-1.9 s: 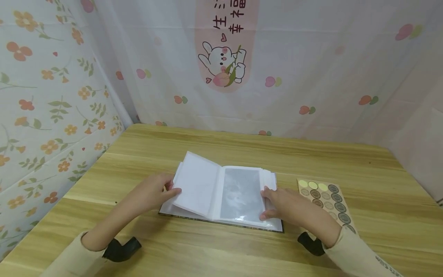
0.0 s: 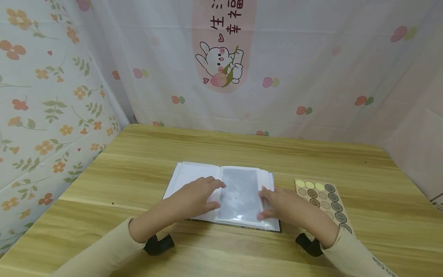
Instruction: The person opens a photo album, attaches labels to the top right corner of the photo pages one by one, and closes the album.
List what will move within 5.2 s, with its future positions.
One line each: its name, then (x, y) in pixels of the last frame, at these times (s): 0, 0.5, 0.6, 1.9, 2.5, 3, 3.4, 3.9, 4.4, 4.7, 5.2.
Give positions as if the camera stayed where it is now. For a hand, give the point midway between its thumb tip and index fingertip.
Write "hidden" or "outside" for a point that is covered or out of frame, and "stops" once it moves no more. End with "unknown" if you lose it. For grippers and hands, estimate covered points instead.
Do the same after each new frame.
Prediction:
left hand: (225, 198) (240, 213) (240, 214) (241, 214) (240, 215) (240, 214) (242, 214) (241, 210) (239, 207) (236, 205) (225, 201)
right hand: (262, 209) (263, 209) (262, 208) (259, 212) (259, 212) (258, 210) (256, 207) (255, 210) (258, 203) (261, 198) (259, 202)

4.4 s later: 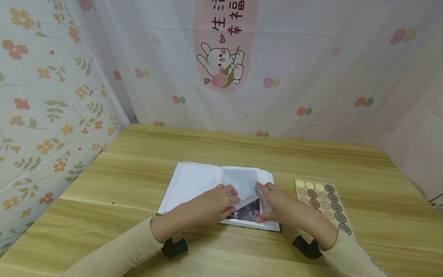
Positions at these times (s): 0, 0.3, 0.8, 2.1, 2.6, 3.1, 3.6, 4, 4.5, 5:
left hand: (239, 207) (236, 205) (225, 201) (185, 198) (171, 197) (169, 205) stops

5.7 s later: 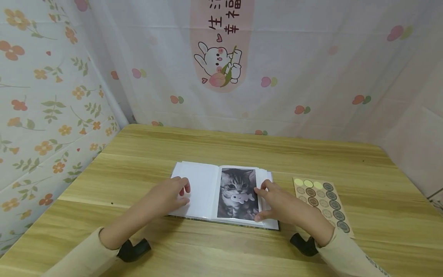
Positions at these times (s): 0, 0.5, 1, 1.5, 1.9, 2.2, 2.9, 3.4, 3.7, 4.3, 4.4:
left hand: (189, 198) (212, 200) (226, 206) (228, 209) stops
right hand: (257, 205) (257, 205) (257, 205) (257, 205) (257, 205) (256, 203) (287, 181) (311, 179) (322, 183) (329, 187) (329, 187)

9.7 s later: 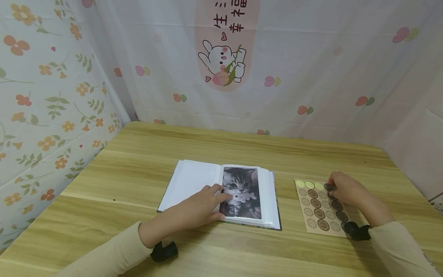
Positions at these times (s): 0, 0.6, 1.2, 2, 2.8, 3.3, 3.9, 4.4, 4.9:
round dark sticker label: (329, 187) (330, 187) (330, 184) (299, 172) (268, 169) (262, 167) (255, 169) stops
right hand: (334, 190) (335, 190) (335, 187) (304, 172) (273, 168) (265, 166) (259, 167) stops

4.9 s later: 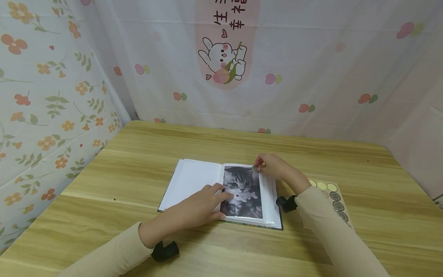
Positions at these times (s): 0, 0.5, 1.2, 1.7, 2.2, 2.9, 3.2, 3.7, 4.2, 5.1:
right hand: (259, 168) (259, 169) (258, 169) (258, 169) (262, 171) (265, 177) (267, 189) (267, 204) stops

